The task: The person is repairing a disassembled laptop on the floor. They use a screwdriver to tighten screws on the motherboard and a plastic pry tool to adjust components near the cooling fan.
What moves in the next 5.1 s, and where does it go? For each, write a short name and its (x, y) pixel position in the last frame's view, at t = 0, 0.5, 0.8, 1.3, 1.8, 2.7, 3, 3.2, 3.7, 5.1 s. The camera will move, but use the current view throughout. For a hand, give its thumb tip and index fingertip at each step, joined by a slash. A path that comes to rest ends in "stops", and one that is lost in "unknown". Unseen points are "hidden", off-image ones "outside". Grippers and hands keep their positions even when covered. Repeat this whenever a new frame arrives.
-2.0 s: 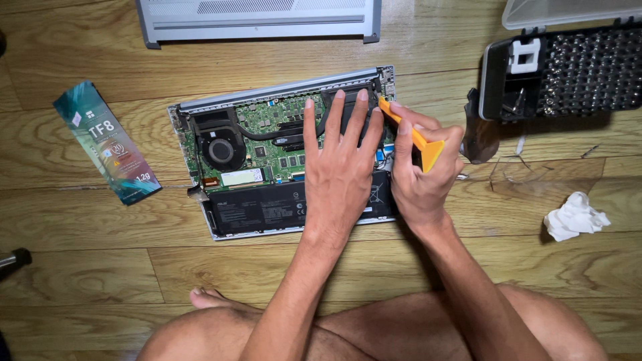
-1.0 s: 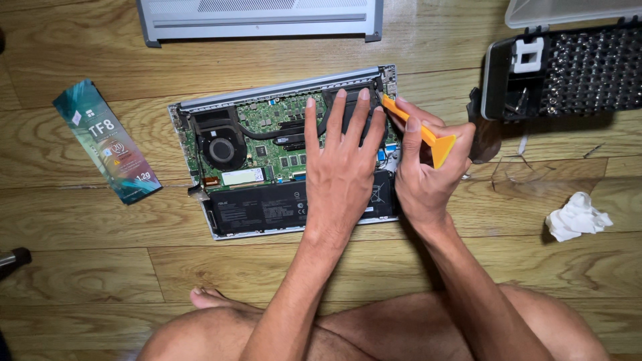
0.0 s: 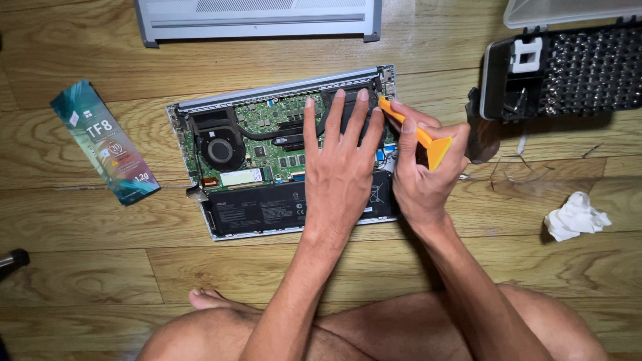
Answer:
orange plastic pry tool: (413, 127) (415, 126) (411, 129) (417, 125) (415, 122) (416, 122) (418, 120) (417, 121) (417, 120) (438, 180)
left hand: (369, 138)/(378, 110) (366, 139)/(379, 110) (369, 138)/(379, 111) (369, 139)/(378, 111) (369, 139)/(378, 112) (371, 142)/(379, 110) (371, 142)/(377, 110) (372, 141)/(375, 110) (368, 141)/(375, 109) (341, 220)/(364, 178)
right hand: (408, 121)/(425, 137) (412, 121)/(426, 135) (406, 124)/(421, 140) (412, 116)/(427, 132) (413, 118)/(426, 129) (413, 117)/(426, 130) (414, 115)/(427, 128) (412, 114)/(426, 127) (415, 115)/(427, 125) (425, 188)/(438, 175)

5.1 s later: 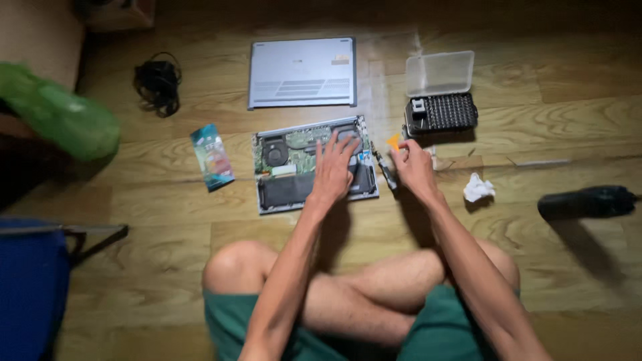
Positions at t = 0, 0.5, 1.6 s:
orange plastic pry tool: (398, 150) (364, 201) (373, 194)
black and silver screwdriver: (384, 168) (384, 168) (397, 160)
left hand: (344, 172)/(358, 141) (344, 197)/(350, 181) (348, 207)/(351, 195)
right hand: (391, 151)/(399, 148) (360, 204)/(360, 197) (391, 161)/(395, 162)

